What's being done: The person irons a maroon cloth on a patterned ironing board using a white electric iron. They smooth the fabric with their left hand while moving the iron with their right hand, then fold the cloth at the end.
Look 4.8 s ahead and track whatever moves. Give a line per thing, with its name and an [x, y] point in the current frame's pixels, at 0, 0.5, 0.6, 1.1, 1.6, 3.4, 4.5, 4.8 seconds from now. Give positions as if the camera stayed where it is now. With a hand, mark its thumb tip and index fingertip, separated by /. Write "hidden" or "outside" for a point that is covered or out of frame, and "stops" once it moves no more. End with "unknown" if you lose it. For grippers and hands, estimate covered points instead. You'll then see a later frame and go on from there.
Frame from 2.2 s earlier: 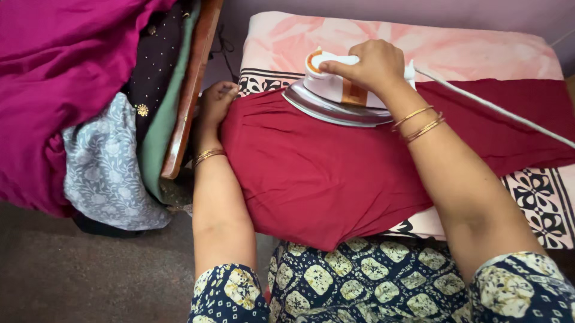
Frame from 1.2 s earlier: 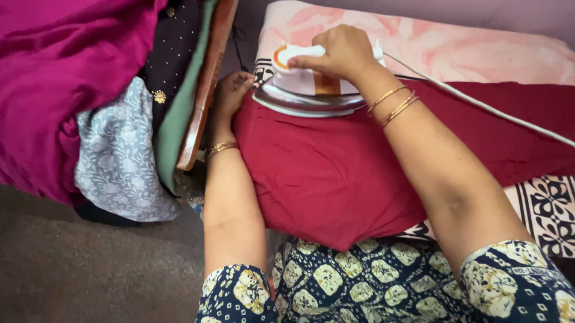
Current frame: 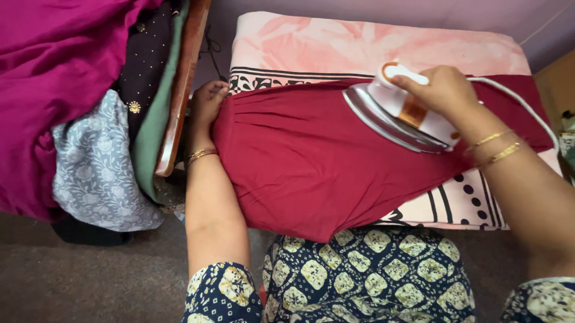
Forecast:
white electric iron: [404, 109] [438, 117] [430, 113] [371, 92] [461, 118] [394, 119] [521, 178] [516, 179]
maroon cloth garment: [346, 153] [347, 151] [346, 151] [344, 156] [343, 143] [344, 151] [357, 143] [354, 141]
left hand: [226, 89]/[227, 86] [226, 87]/[227, 83] [226, 87]/[226, 83] [225, 87]/[225, 84] [225, 88]/[225, 84] [268, 123]/[266, 121] [371, 202]/[375, 194] [364, 203]/[363, 199]
right hand: [393, 81]/[417, 98] [433, 89]/[454, 103] [424, 89]/[447, 101] [355, 60]/[383, 78] [461, 80]/[481, 108] [382, 95]/[412, 96] [522, 149]/[550, 149] [511, 161]/[547, 159]

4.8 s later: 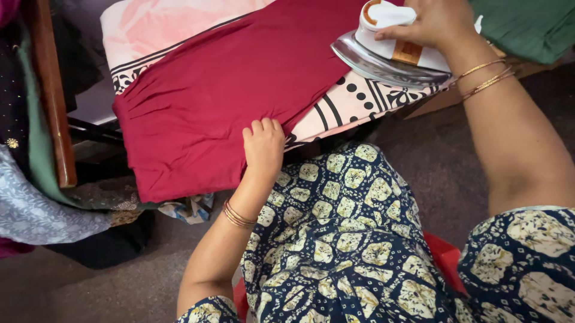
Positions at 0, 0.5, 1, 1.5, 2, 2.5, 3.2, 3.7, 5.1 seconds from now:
white electric iron: [398, 52] [402, 50] [405, 36] [404, 46] [397, 44] [323, 54] [338, 68] [288, 104] [276, 111]
maroon cloth garment: [250, 83] [251, 88] [251, 79] [254, 86] [252, 83] [244, 77] [242, 79] [228, 84] [230, 77]
left hand: [274, 133]/[272, 130] [279, 142]/[278, 137] [244, 140]/[242, 126] [263, 157]/[261, 149] [262, 175]/[260, 156] [259, 175]/[257, 157] [250, 176]/[246, 151] [246, 175]/[233, 154] [248, 176]/[232, 161]
right hand: [383, 37]/[417, 20] [386, 28]/[412, 8] [394, 12]/[420, 16] [388, 22]/[413, 21] [386, 24]/[406, 9] [300, 12]/[322, 20] [325, 29]/[339, 40] [265, 83]/[280, 82] [246, 97]/[263, 94]

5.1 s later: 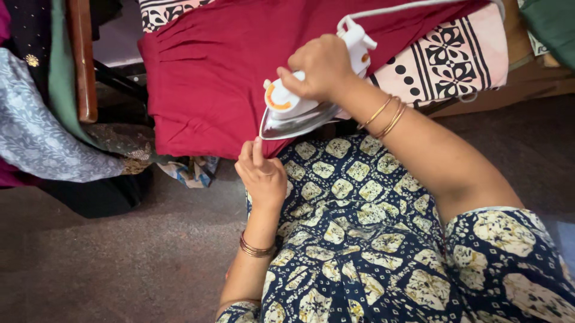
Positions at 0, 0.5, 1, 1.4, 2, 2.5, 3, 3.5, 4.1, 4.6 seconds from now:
white electric iron: [310, 94] [295, 83] [267, 84] [252, 67] [280, 63] [277, 58] [288, 68] [285, 58] [282, 61] [282, 63]
maroon cloth garment: [270, 49] [253, 42] [237, 38] [194, 67] [214, 56] [216, 53] [223, 63] [215, 61] [228, 36] [229, 42]
left hand: [266, 158]/[257, 139] [267, 158]/[264, 138] [274, 155]/[272, 134] [271, 155]/[268, 136] [202, 132]/[227, 149] [207, 133]/[222, 151] [206, 149]/[222, 159] [163, 151]/[175, 161] [150, 132]/[157, 139] [140, 163]/[150, 154]
right hand: [282, 73]/[299, 74] [269, 57]/[295, 61] [235, 61]/[265, 60] [217, 27]/[246, 39] [240, 22]/[282, 24] [240, 33]/[279, 22] [269, 68]/[289, 39] [254, 39]/[288, 20] [256, 51]/[292, 28] [257, 54]/[287, 27]

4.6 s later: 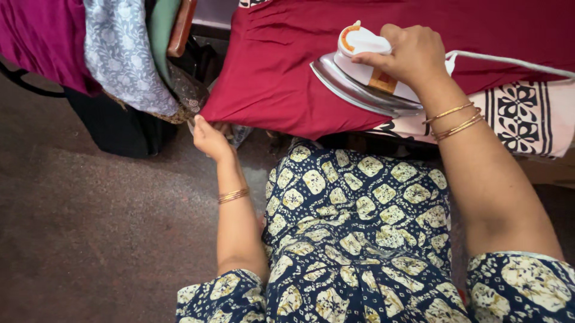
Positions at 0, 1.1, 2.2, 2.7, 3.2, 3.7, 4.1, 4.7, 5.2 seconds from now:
white electric iron: [374, 78] [339, 75] [284, 90] [355, 80] [464, 84] [448, 99] [408, 73] [380, 35] [437, 98]
maroon cloth garment: [323, 43] [345, 25] [358, 36] [345, 34] [360, 63] [362, 59] [347, 55] [353, 67] [396, 62]
left hand: [197, 117]/[208, 113] [198, 112]/[204, 109] [201, 114]/[207, 109] [198, 117]/[205, 112] [208, 123]/[219, 111] [319, 144]/[320, 141] [315, 152]/[320, 148] [315, 153]/[320, 159] [334, 167]/[344, 174]
right hand: [357, 62]/[392, 49] [321, 75]/[348, 56] [262, 97]/[284, 68] [343, 82]/[360, 57] [459, 74]/[498, 62] [437, 94]/[465, 79] [391, 62]/[422, 50] outside [435, 75]/[460, 65]

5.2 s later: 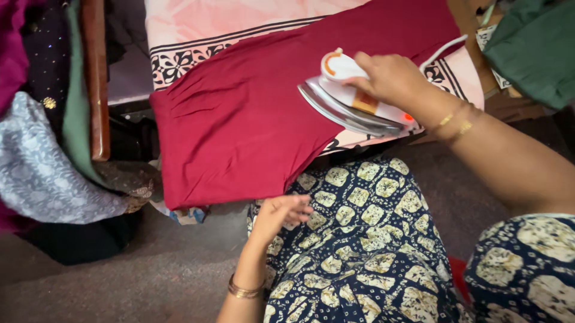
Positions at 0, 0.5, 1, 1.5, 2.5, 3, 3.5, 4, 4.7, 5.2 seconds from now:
white electric iron: [357, 100] [363, 86] [333, 54] [337, 68] [324, 60] [314, 64] [281, 51] [364, 105] [341, 31] [371, 68]
left hand: [294, 197]/[307, 199] [298, 87]/[297, 61] [303, 96]/[293, 78] [299, 97]/[291, 79] [252, 70]/[233, 53] [243, 69]/[237, 51] [236, 69]/[224, 33] [248, 72]/[251, 66] [312, 90]/[296, 63] [313, 90]/[297, 63]
right hand: [346, 83]/[363, 66] [351, 59]/[367, 36] [320, 26]/outside [323, 42]/[333, 13] [308, 34]/[314, 6] [299, 43]/[298, 16] [262, 23]/[274, 5] [356, 88]/[355, 56] outside [363, 44]/[375, 22]

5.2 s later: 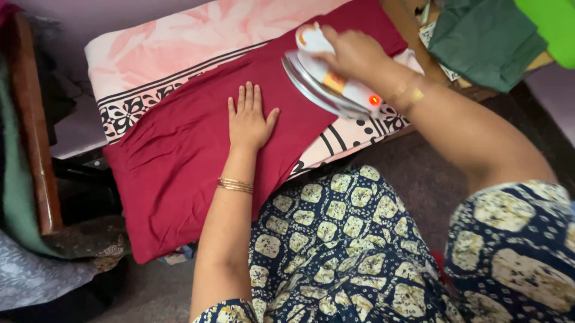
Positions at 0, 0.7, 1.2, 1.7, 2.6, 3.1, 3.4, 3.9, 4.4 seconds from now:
white electric iron: [330, 79] [346, 60] [359, 42] [399, 110] [399, 40] [402, 115] [412, 108] [390, 91] [377, 86]
maroon cloth garment: [265, 103] [265, 103] [265, 103] [265, 103] [265, 103] [265, 103] [269, 106] [238, 89] [210, 84]
left hand: [277, 109]/[255, 85] [272, 110]/[262, 91] [270, 106]/[261, 89] [268, 109]/[261, 92] [265, 105]/[262, 96] [245, 97]/[208, 61] [239, 98]/[221, 84] [173, 90]/[151, 90] [238, 130]/[225, 108]
right hand: [316, 57]/[325, 32] [337, 28]/[354, 9] [351, 11]/outside [396, 96]/[396, 65] [403, 3]/outside [402, 110]/[394, 82] [408, 105]/[419, 84] [378, 79]/[393, 70] [365, 70]/[384, 62]

